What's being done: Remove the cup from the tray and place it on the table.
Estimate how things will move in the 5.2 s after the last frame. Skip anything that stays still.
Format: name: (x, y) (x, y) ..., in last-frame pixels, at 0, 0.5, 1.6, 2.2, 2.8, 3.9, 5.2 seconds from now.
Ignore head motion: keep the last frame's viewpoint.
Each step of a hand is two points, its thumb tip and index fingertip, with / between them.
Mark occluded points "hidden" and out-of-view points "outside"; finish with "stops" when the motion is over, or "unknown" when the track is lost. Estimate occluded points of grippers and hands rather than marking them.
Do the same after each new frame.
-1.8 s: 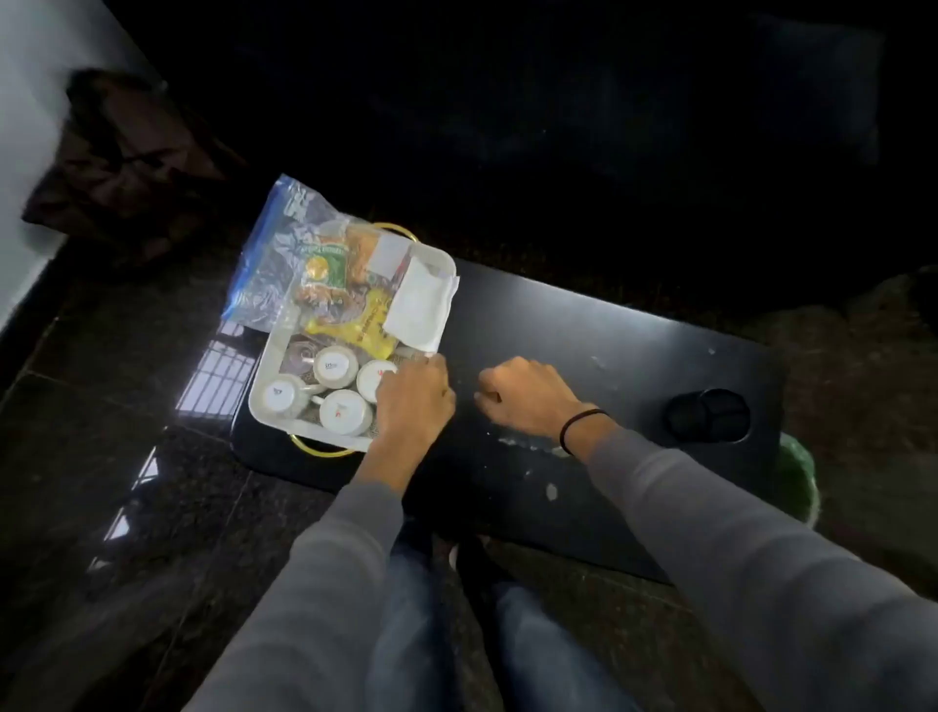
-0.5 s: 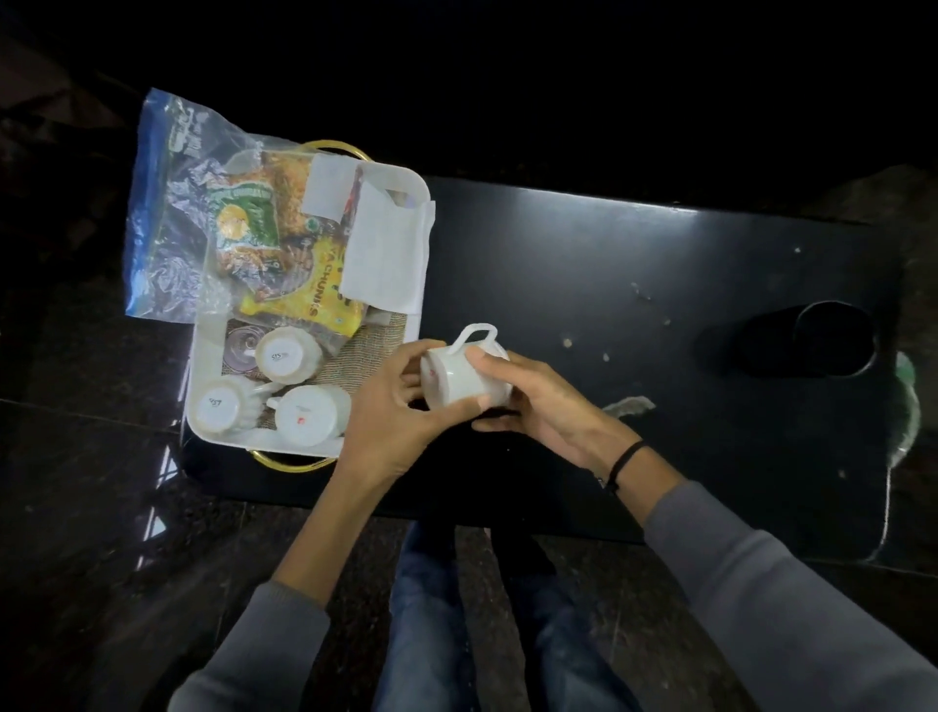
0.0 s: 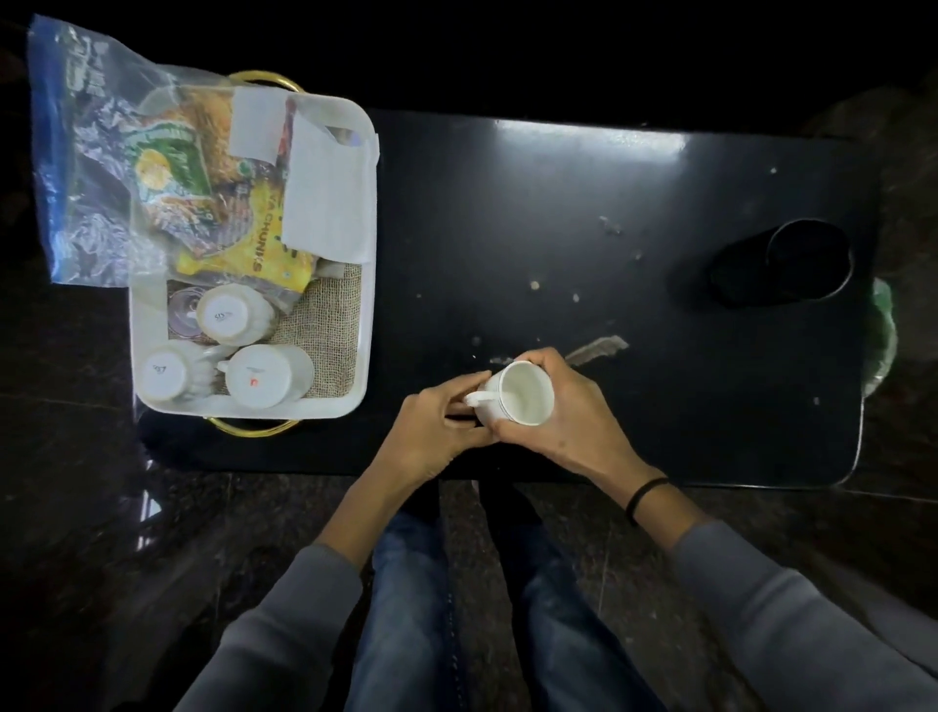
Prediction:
plain white mug: (516, 396) (499, 421) hidden (501, 414) stops
plain white mug: (268, 376) (268, 376) (278, 374) (388, 336) (614, 392) (606, 431) (590, 429)
left hand: (500, 437)/(490, 375) (468, 428)/(477, 394) (302, 399)/(270, 344) (417, 356)/(372, 296) (544, 437)/(544, 353) (598, 460)/(601, 386) (262, 360)/(242, 300)
right hand: (485, 419)/(511, 368) (491, 453)/(502, 386) (296, 397)/(303, 357) (405, 293)/(408, 323) (605, 388)/(626, 373) (652, 422)/(649, 427) (277, 329)/(282, 302)

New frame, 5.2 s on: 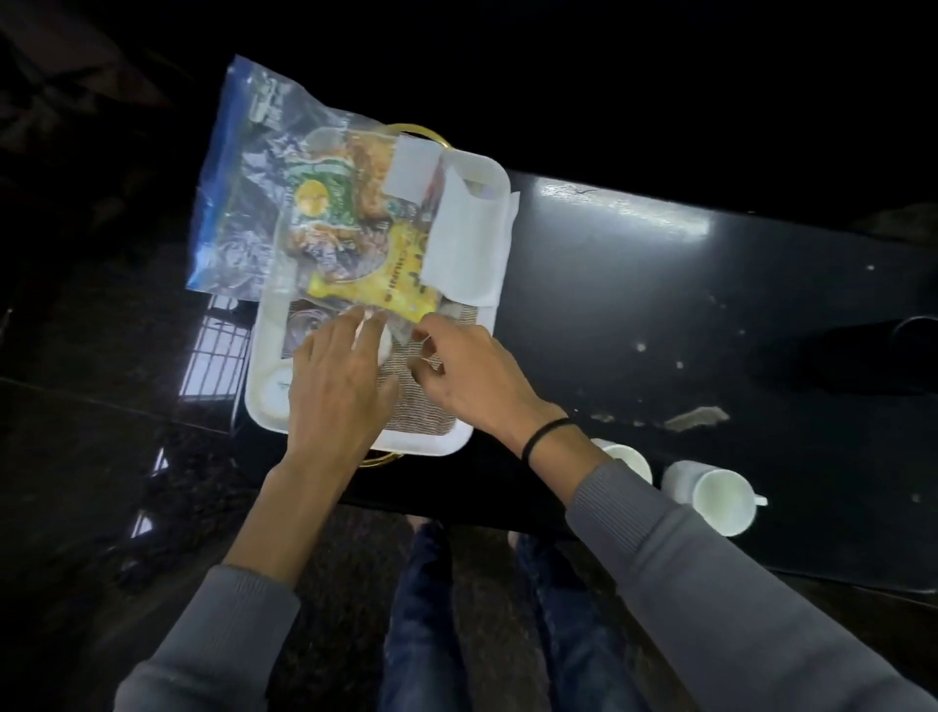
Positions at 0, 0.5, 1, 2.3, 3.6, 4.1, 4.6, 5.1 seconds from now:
small fluted white teacup: (374, 341) (365, 344) (480, 348) (606, 401) stops
small fluted white teacup: (277, 389) (277, 389) (277, 389) (277, 389) (305, 384) (345, 366) (519, 335) (719, 367)
left hand: (382, 386)/(373, 325) (374, 369)/(363, 309) (517, 383)/(495, 323) (591, 372)/(593, 393) (324, 397)/(297, 345) (371, 382)/(348, 326) (547, 373)/(529, 283) (683, 411)/(677, 331)
right hand: (412, 358)/(414, 331) (389, 355)/(396, 334) (470, 395)/(488, 308) (627, 355)/(624, 394) (330, 361)/(333, 373) (370, 329)/(376, 351) (536, 291)/(510, 314) (707, 376)/(710, 332)

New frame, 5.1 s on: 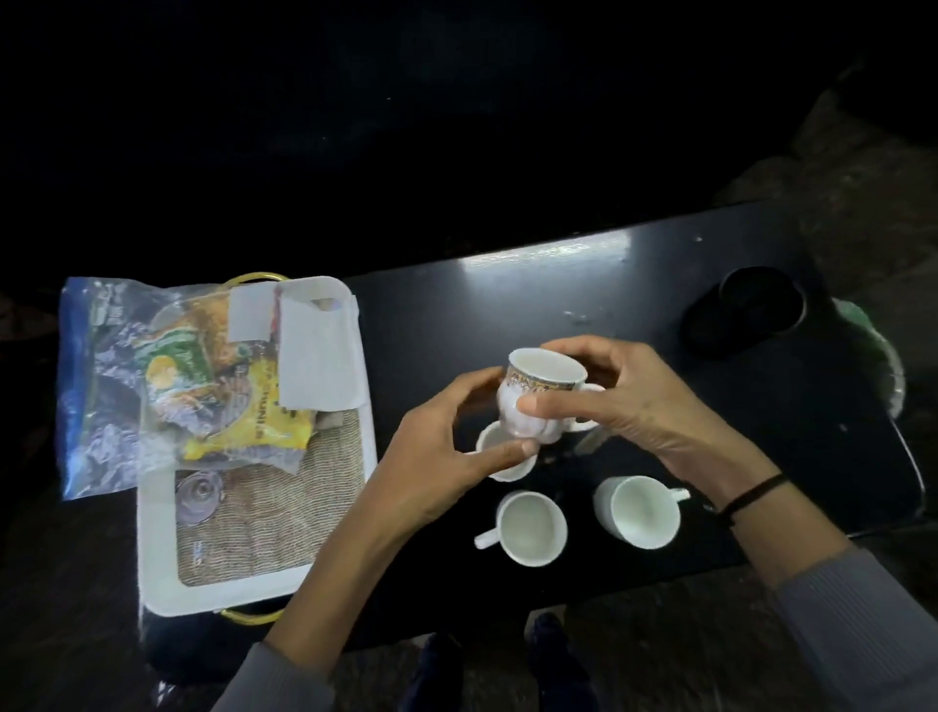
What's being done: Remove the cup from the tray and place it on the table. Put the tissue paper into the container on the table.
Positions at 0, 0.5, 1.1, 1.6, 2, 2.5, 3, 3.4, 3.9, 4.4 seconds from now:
small fluted white teacup: (539, 393) (621, 417) (604, 429) stops
white tissue paper: (319, 354) (319, 354) (319, 354) (319, 354) (319, 354) (319, 354) (322, 351) (302, 396) (486, 425) (736, 383)
left hand: (535, 446)/(511, 370) (528, 457)/(506, 396) (537, 452)/(517, 402) (505, 435)/(484, 382) (339, 408)/(326, 363) (318, 370)/(280, 349) (302, 366)/(300, 364) (277, 389)/(298, 377) (423, 409)/(395, 397) (670, 383)/(605, 379)
right hand: (528, 407)/(531, 362) (607, 450)/(607, 379) (604, 469)/(583, 389) (526, 441)/(511, 375) (359, 408)/(348, 358) (317, 388)/(316, 347) (339, 386)/(344, 331) (335, 361)/(397, 297) (518, 423)/(499, 402) (794, 342)/(744, 334)

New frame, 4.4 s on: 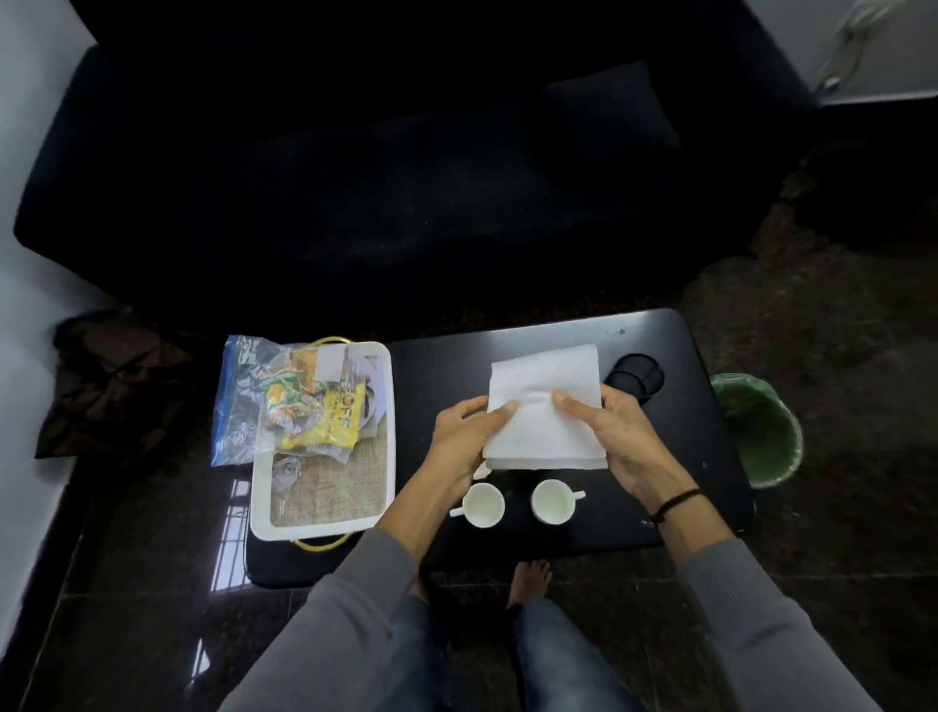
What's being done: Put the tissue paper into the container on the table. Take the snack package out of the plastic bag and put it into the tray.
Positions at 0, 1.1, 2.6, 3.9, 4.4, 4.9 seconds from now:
white tissue paper: (545, 410) (656, 371) (656, 351) hidden hidden hidden
clear zip bag with blue seal: (281, 398) (281, 398) (281, 398) (299, 396) (305, 400) (308, 396)
left hand: (516, 407)/(502, 406) (568, 396)/(570, 396) (556, 406)/(557, 410) (228, 423)/(217, 411) (219, 411)/(219, 397) (240, 415)/(244, 400)
right hand: (556, 393)/(552, 390) (679, 378)/(665, 365) (637, 384)/(637, 383) (274, 398)/(281, 406) (259, 401)/(256, 402) (213, 387)/(233, 400)

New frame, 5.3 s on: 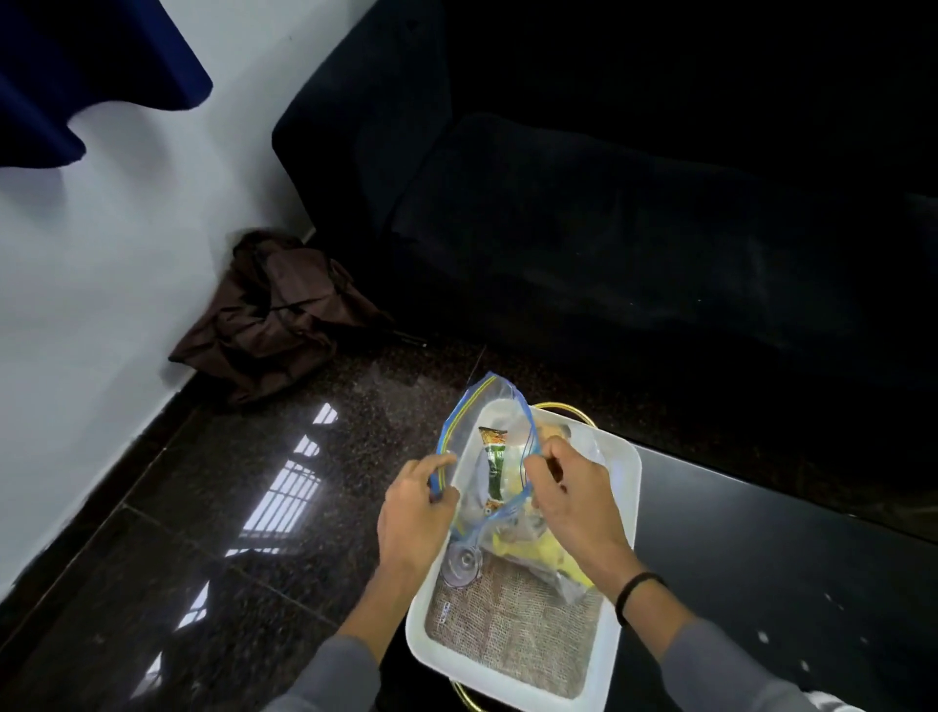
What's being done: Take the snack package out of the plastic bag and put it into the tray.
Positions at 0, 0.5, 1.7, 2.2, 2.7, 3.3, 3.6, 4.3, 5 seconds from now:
clear zip bag with blue seal: (510, 484) (557, 505) (590, 507) (570, 508) (578, 540) (565, 555) (510, 560) (474, 584) (508, 571)
green snack packet: (498, 464) (530, 465) (535, 458) (531, 480) (508, 512) (525, 541) (560, 522) (602, 482) (580, 458)
orange and purple snack packet: hidden hidden hidden (528, 562) (521, 609) (518, 608) (463, 600) (422, 604) (455, 593)
yellow soya chunks packet: (539, 546) (560, 531) (512, 435) (480, 464) (459, 472) (460, 480) (426, 512) (399, 523) (434, 511)
left hand: (451, 489)/(456, 455) (502, 459)/(462, 406) (452, 456)/(460, 472) (487, 489)/(506, 499) (474, 516)/(481, 498) (465, 529)/(472, 526) (412, 540)/(424, 555) (380, 543)/(389, 568) (412, 523)/(418, 556)
right hand: (529, 460)/(542, 485) (581, 442)/(598, 465) (579, 470)/(573, 484) (671, 427)/(596, 434) (598, 489)/(595, 483) (624, 521)/(574, 557) (596, 565)/(592, 531) (598, 479)/(618, 481) (604, 533)/(605, 521)

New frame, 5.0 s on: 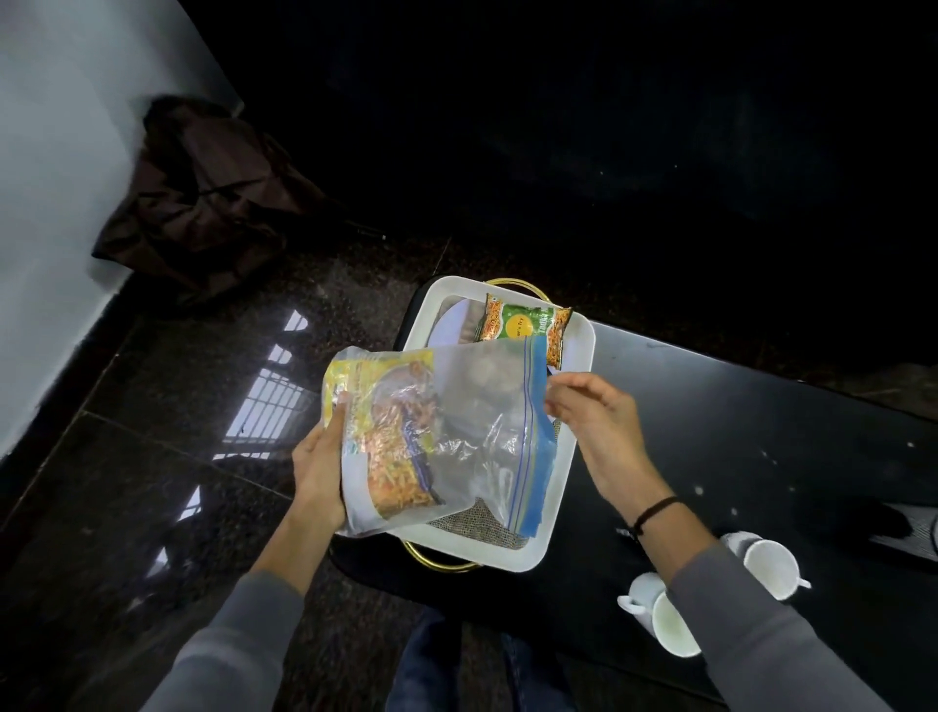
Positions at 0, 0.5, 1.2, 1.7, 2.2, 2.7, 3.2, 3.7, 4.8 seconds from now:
clear zip bag with blue seal: (443, 436) (474, 437) (486, 425) (441, 413) (427, 419) (415, 424) (405, 441) (521, 458) (418, 440)
orange and purple snack packet: (397, 462) (445, 470) (569, 405) (596, 408) (529, 398) (518, 410) (533, 434) stops
yellow soya chunks packet: (381, 392) (412, 391) (425, 400) (378, 391) (360, 404) (345, 410) (322, 422) (462, 415) (590, 455)
left hand: (347, 398)/(354, 429) (385, 394)/(387, 415) (394, 407)/(404, 405) (345, 415)/(362, 404) (327, 425)/(340, 410) (312, 428)/(327, 419) (290, 434)/(311, 427) (392, 406)/(425, 419) (378, 416)/(395, 417)
right hand: (544, 399)/(545, 386) (526, 448)/(532, 499) (590, 409)/(577, 427) (589, 400)/(593, 404) (530, 403)/(537, 399) (531, 435)/(544, 438) (497, 442)/(495, 421) (517, 438)/(504, 411) (602, 445)/(595, 455)

